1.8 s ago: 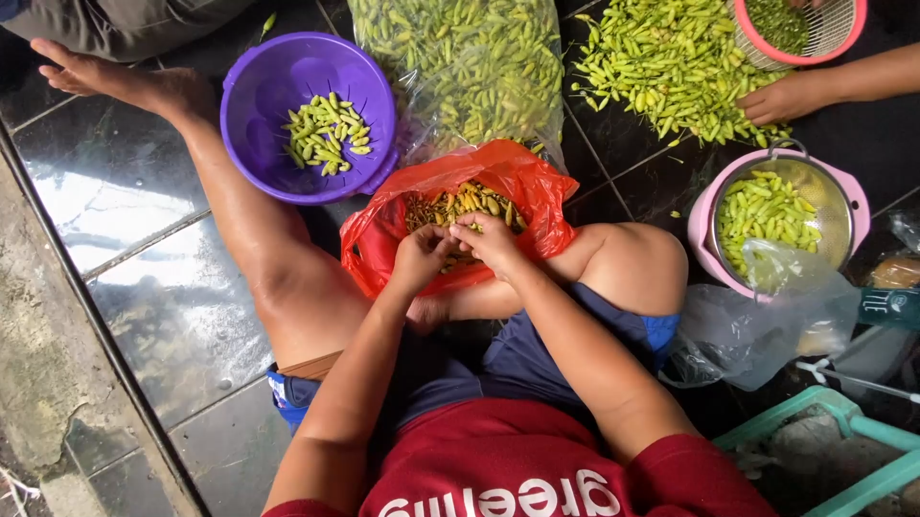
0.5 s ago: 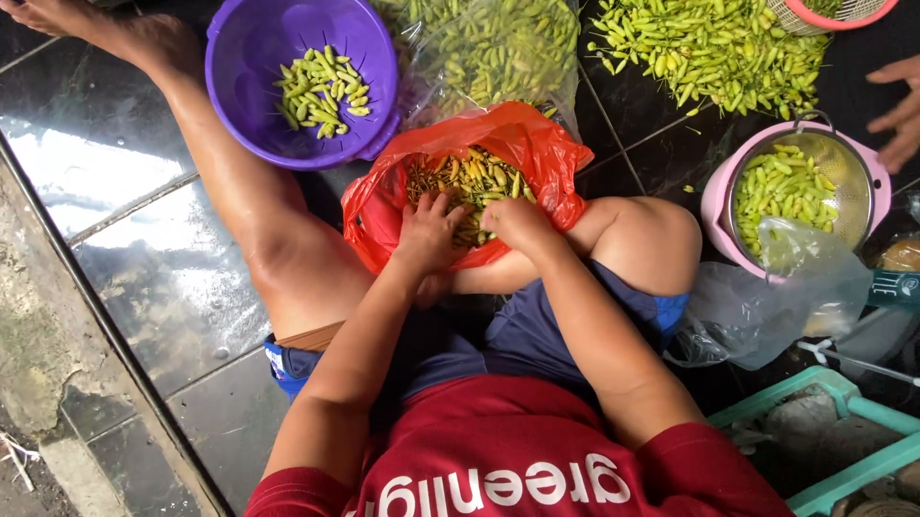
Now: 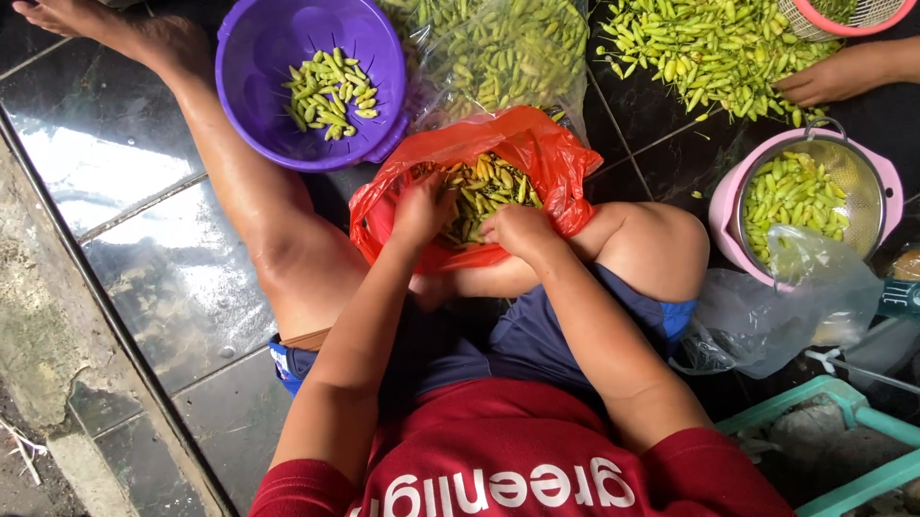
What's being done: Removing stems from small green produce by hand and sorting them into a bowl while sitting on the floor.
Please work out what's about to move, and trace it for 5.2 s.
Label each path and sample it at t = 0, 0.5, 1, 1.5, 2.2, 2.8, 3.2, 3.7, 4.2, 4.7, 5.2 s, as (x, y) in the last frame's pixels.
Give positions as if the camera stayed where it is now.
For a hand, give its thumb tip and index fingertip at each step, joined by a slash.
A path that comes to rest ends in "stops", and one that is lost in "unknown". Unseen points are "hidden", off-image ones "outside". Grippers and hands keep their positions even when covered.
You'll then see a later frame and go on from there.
handful of small green chilies: hidden (470, 203) (490, 220) (495, 214) (485, 202) (480, 219) (491, 213) (476, 212) (500, 208) (514, 196) (486, 210)
left hand: (457, 196)/(447, 184) (468, 210)/(457, 220) (465, 218)/(466, 219) (450, 199)/(455, 196) (456, 207)/(457, 198) (448, 206)/(451, 212) (435, 202)/(443, 205) (442, 196)/(443, 201) (412, 185)/(416, 196) (454, 201)/(441, 195) (450, 196)/(449, 190)
right hand: (490, 239)/(484, 235) (466, 203)/(463, 190) (475, 200)/(477, 204) (482, 188)/(486, 191) (468, 202)/(468, 192) (466, 206)/(463, 202) (480, 192)/(479, 187) (458, 208)/(458, 199) (488, 189)/(488, 183) (515, 164)/(508, 178) (463, 206)/(466, 203)

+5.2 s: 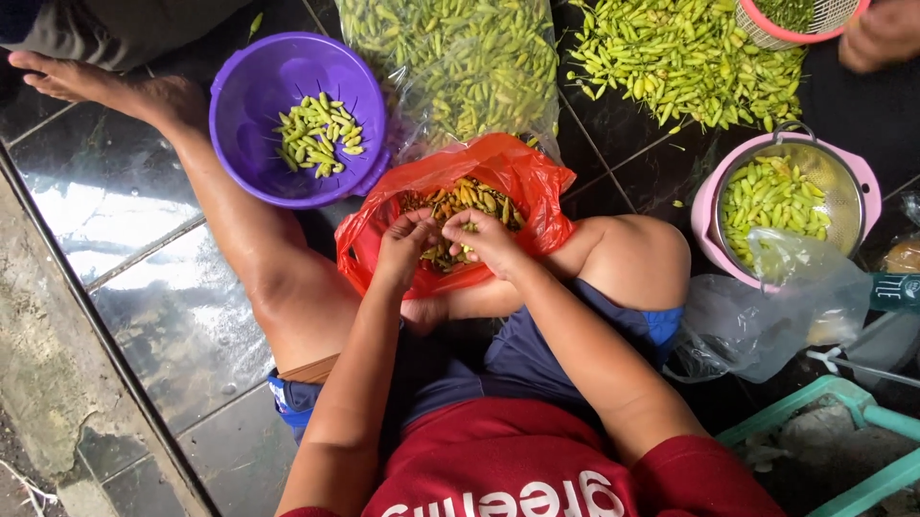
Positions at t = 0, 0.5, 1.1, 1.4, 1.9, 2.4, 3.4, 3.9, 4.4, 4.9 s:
handful of small green chilies: (467, 231) (463, 226) (483, 218) (485, 217) (460, 232) (465, 239) (487, 229) (463, 231) (462, 245) (492, 215)
left hand: (431, 221)/(430, 214) (435, 217)/(432, 220) (418, 213)/(417, 209) (423, 237)/(419, 230) (418, 219)/(420, 226) (430, 224)/(432, 229) (444, 242)/(434, 235) (420, 214)/(423, 217) (426, 221)/(434, 229) (415, 226)/(412, 222)
right hand: (443, 230)/(447, 226) (445, 233)/(445, 221) (473, 196)/(472, 192) (482, 195)/(477, 194) (438, 235)/(443, 223) (453, 221)/(453, 222) (477, 197)/(475, 204) (439, 237)/(443, 217) (447, 222)/(442, 219) (491, 185)/(485, 189)

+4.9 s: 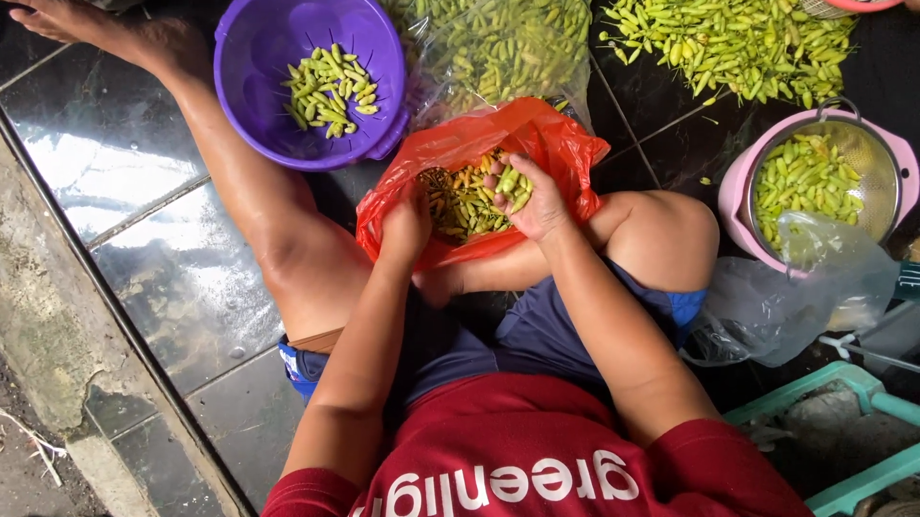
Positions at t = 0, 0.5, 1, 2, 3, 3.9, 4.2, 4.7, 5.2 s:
handful of small green chilies: (513, 187) (502, 199) (488, 216) (467, 239) hidden hidden hidden hidden hidden
left hand: (430, 195)/(426, 191) (454, 209)/(446, 195) (444, 196)/(444, 193) (426, 182)/(423, 190) (446, 202)/(440, 193) (474, 210)/(474, 206) (471, 212)/(472, 212) (463, 206)/(463, 205) (465, 210)/(469, 215)
right hand: (514, 155)/(508, 159) (503, 163)/(491, 174) (470, 187)/(472, 187) (445, 217)/(447, 215) (481, 250)/(479, 251) (482, 203)/(480, 195) (481, 202)/(483, 192) (484, 204)/(478, 199) (482, 203)/(480, 200)

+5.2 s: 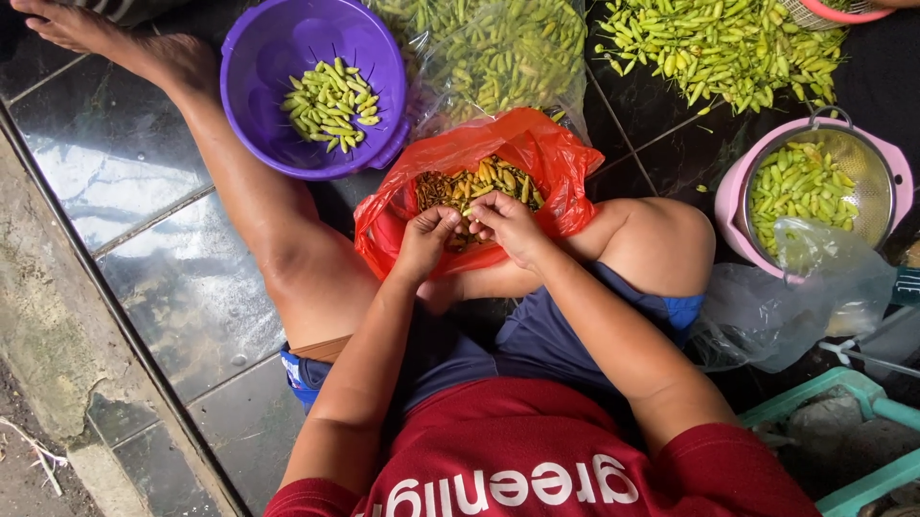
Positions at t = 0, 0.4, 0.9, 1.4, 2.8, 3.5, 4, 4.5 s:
handful of small green chilies: (471, 214) (500, 191) hidden hidden (471, 213) (480, 251) (471, 217) (483, 216)
left hand: (457, 214)/(461, 220) (438, 199)/(437, 193) (465, 242)/(451, 236) (469, 237)/(456, 226) (462, 221)/(462, 226) (453, 239)/(447, 236) (460, 224)/(459, 225) (455, 219)/(458, 216)
right hand: (474, 207)/(471, 204) (505, 175)/(505, 176) (466, 219)/(465, 205) (474, 202)/(474, 195) (468, 197)/(474, 206) (476, 260)/(476, 263) (465, 208)/(465, 211) (477, 191)/(481, 201)

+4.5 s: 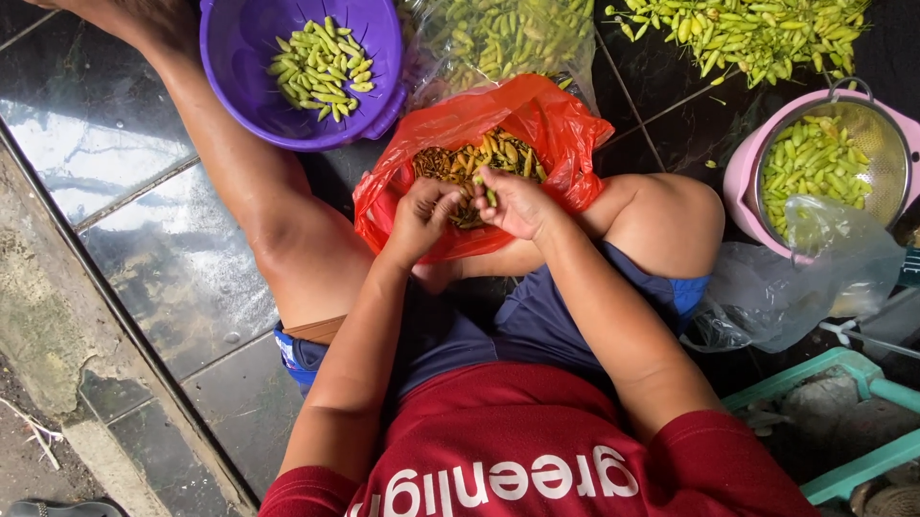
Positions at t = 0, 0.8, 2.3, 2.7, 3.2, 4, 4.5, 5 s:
handful of small green chilies: (487, 194) (496, 196) (485, 192) (501, 186) (485, 189) (482, 193) (502, 181) (502, 192)
left hand: (459, 197)/(462, 194) (444, 213)/(436, 208) (434, 176)/(438, 185) (451, 202)/(440, 195) (458, 196)/(455, 189) (466, 196)/(470, 206) (440, 191)/(431, 162) (455, 201)/(448, 188)
right hand: (482, 167)/(485, 178) (485, 176)/(483, 169) (464, 196)/(464, 187) (493, 166)/(493, 154) (469, 195)/(464, 179) (474, 176)/(473, 180) (500, 154)/(497, 156) (490, 169)/(492, 161)

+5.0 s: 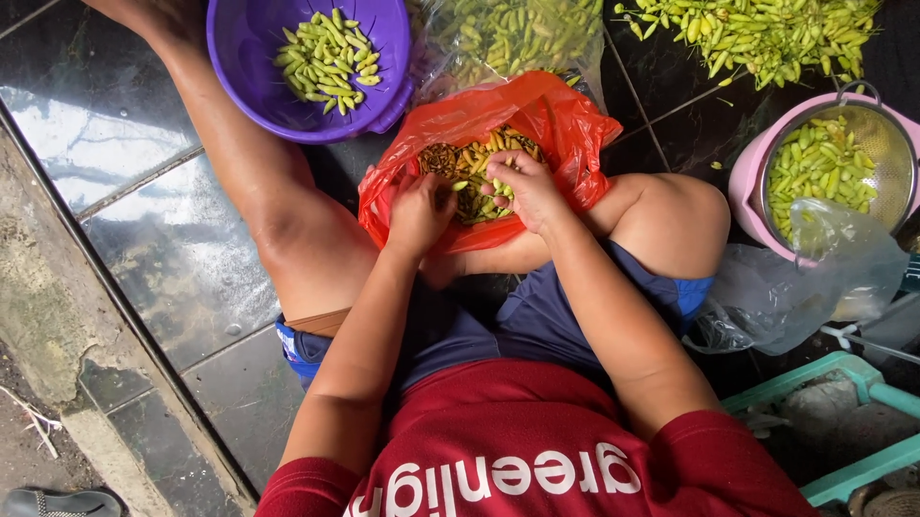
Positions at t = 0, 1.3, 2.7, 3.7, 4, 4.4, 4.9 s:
handful of small green chilies: (502, 190) (510, 175) (523, 162) (513, 172) (514, 177) (493, 183) (492, 190)
left hand: (455, 198)/(448, 185) (475, 193)/(467, 185) (482, 194)/(472, 189) (450, 172)/(445, 160) (447, 192)/(437, 185) (463, 188)/(456, 181) (470, 194)/(469, 191)
right hand: (490, 166)/(492, 158) (521, 135)/(505, 151) (525, 130)/(518, 134) (510, 135)/(504, 150) (503, 149)/(507, 145) (473, 173)/(473, 164) (482, 162)/(479, 166)

